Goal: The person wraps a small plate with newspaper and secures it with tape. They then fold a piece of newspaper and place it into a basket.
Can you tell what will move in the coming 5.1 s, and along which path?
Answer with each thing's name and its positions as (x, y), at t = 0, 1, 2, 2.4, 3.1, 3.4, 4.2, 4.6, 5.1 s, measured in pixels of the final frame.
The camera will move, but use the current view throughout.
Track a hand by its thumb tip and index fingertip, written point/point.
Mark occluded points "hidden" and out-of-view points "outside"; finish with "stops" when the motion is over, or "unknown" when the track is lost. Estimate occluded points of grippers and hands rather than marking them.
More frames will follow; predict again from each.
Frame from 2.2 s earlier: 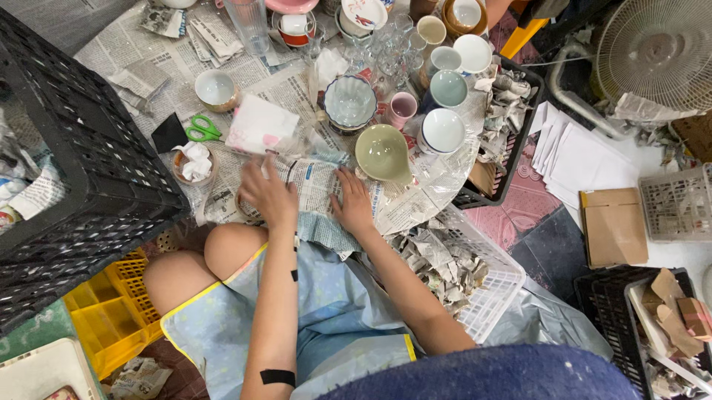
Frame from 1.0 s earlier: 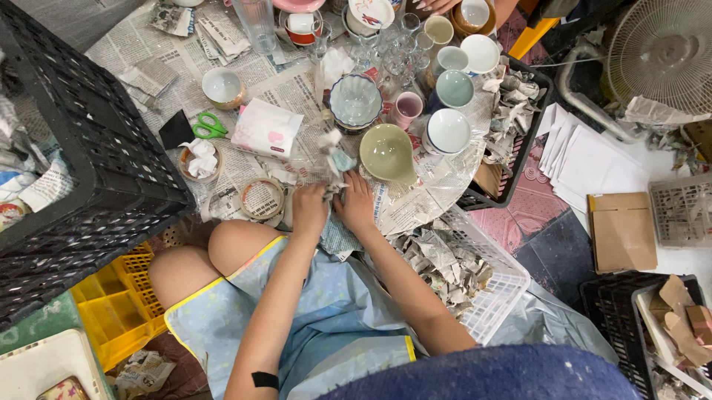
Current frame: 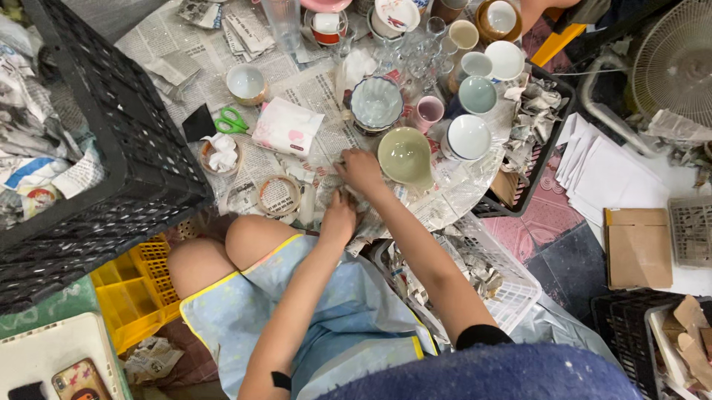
left hand: (355, 211)/(350, 199) (335, 223)/(319, 216) (325, 201)/(329, 194) (326, 209)/(324, 195) (332, 201)/(338, 185) (333, 202)/(339, 185) (330, 203)/(341, 188) (327, 210)/(343, 186) (343, 224)/(342, 189)
right hand: (335, 166)/(343, 160) (349, 204)/(345, 184) (339, 225)/(347, 188) (342, 218)/(345, 188) (351, 213)/(350, 195) (379, 222)/(397, 206) (361, 246)/(362, 201) (352, 216)/(362, 202) (352, 215)/(356, 203)

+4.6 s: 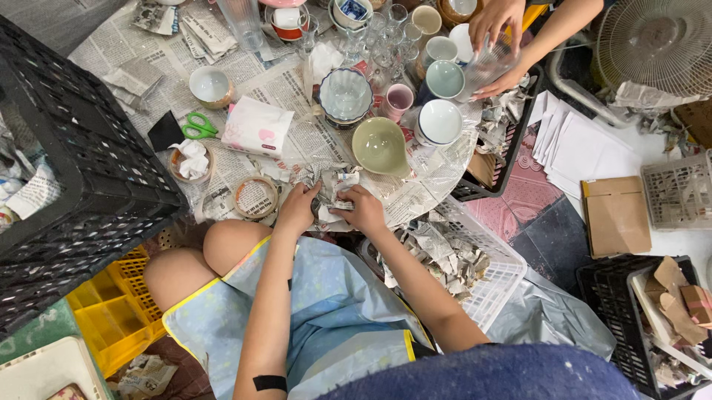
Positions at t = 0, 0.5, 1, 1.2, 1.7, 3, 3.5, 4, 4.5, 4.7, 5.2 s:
roll of clear tape: (256, 198) (256, 198) (256, 198) (256, 198) (256, 198) (256, 198) (257, 199) (278, 186) (297, 182) (288, 183) (256, 202)
left hand: (307, 208)/(321, 182) (325, 220)/(320, 185) (320, 215)/(318, 188) (322, 214)/(318, 185) (321, 215)/(315, 187) (310, 221)/(296, 205) (268, 198)/(262, 197) (295, 196)/(289, 189) (312, 197)/(308, 188) (306, 197)/(302, 186) (275, 213)/(266, 208)
right hand: (333, 212)/(341, 196) (332, 210)/(335, 198) (332, 205)/(326, 181) (332, 192)/(332, 164) (328, 191)/(320, 172) (311, 190)/(306, 167) (314, 192)/(306, 170) (318, 195)/(299, 171) (322, 183)/(321, 169) (321, 185)/(326, 181) (305, 242)/(304, 238)

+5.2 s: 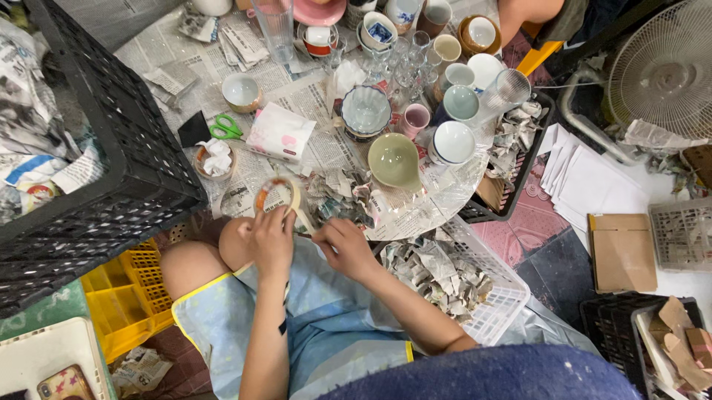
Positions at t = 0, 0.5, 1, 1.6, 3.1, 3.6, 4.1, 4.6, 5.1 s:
roll of clear tape: (277, 199) (284, 247) (278, 230) (283, 247) (243, 180) (252, 183) stops
left hand: (293, 211)/(285, 206) (314, 261)/(311, 235) (305, 240)/(297, 211) (315, 252)/(310, 248) (265, 188)/(264, 175) (313, 217)/(314, 210) (330, 233)/(331, 205) (331, 212)/(335, 199) (330, 207)/(335, 191)
right hand: (320, 242)/(320, 237) (327, 246)/(332, 237) (328, 245)/(324, 238) (336, 245)/(354, 194) (376, 232)/(383, 213) (360, 236)/(351, 215) (355, 224)/(356, 215) (356, 216)/(363, 209) (346, 224)/(351, 208)

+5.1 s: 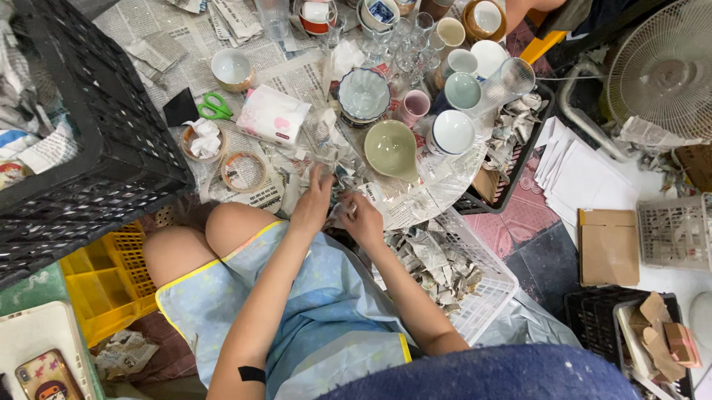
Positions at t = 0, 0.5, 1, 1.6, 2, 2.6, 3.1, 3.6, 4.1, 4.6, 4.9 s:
left hand: (323, 198)/(329, 181) (330, 217)/(331, 193) (326, 198)/(327, 188) (326, 211)/(324, 201) (327, 212)/(326, 203) (326, 211)/(325, 200) (324, 208)/(321, 192) (325, 207)/(323, 195) stops
right hand: (340, 216)/(345, 200) (343, 203)/(353, 190) (340, 212)/(347, 205) (342, 205)/(339, 197) (341, 206)/(340, 196) (330, 202)/(351, 191) (325, 194)/(353, 184) (334, 211)/(352, 192) (336, 223)/(345, 212) stops

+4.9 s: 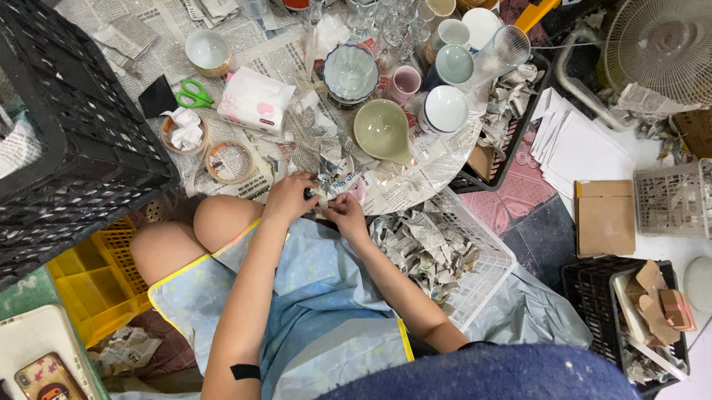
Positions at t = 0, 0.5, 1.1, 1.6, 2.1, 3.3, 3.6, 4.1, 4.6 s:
left hand: (317, 198)/(314, 187) (318, 198)/(314, 187) (323, 207)/(314, 182) (321, 203)/(315, 184) (320, 204)/(315, 185) (333, 186)/(335, 172) (331, 191)/(333, 186) (331, 193)/(330, 187) (328, 192)/(310, 151)
right hand: (325, 211)/(335, 205) (327, 203)/(345, 199) (331, 203)/(347, 198) (331, 204)/(347, 203) (338, 194)/(350, 192) (342, 195)/(344, 178) (353, 170)/(360, 158) (338, 177)/(331, 159) (338, 188)/(330, 165)

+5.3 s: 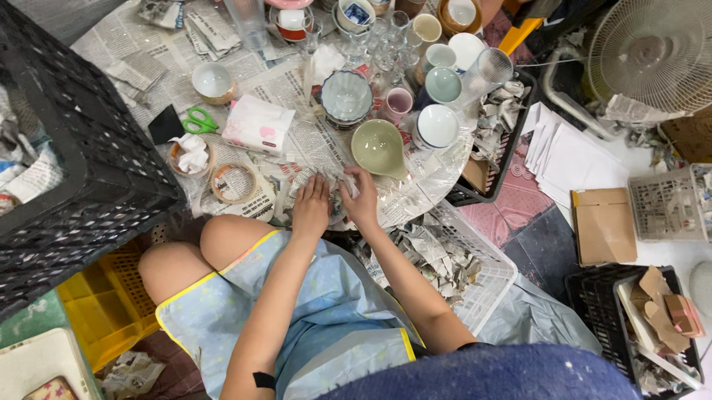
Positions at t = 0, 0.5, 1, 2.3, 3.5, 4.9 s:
small plate wrapped in newspaper: (324, 198) (310, 203) stops
roll of clear tape: (234, 183) (234, 183) (271, 186) (263, 169) (255, 178) (246, 179)
left hand: (329, 200)/(324, 182) (285, 196)/(279, 181) (291, 197)/(284, 187) (278, 180)/(272, 175) (282, 186)/(274, 164) (254, 177)/(245, 154)
right hand: (340, 185)/(346, 174) (320, 171)/(317, 171) (299, 194)/(297, 174) (307, 185)/(327, 184) (298, 186)/(298, 185) (326, 177)/(322, 167)

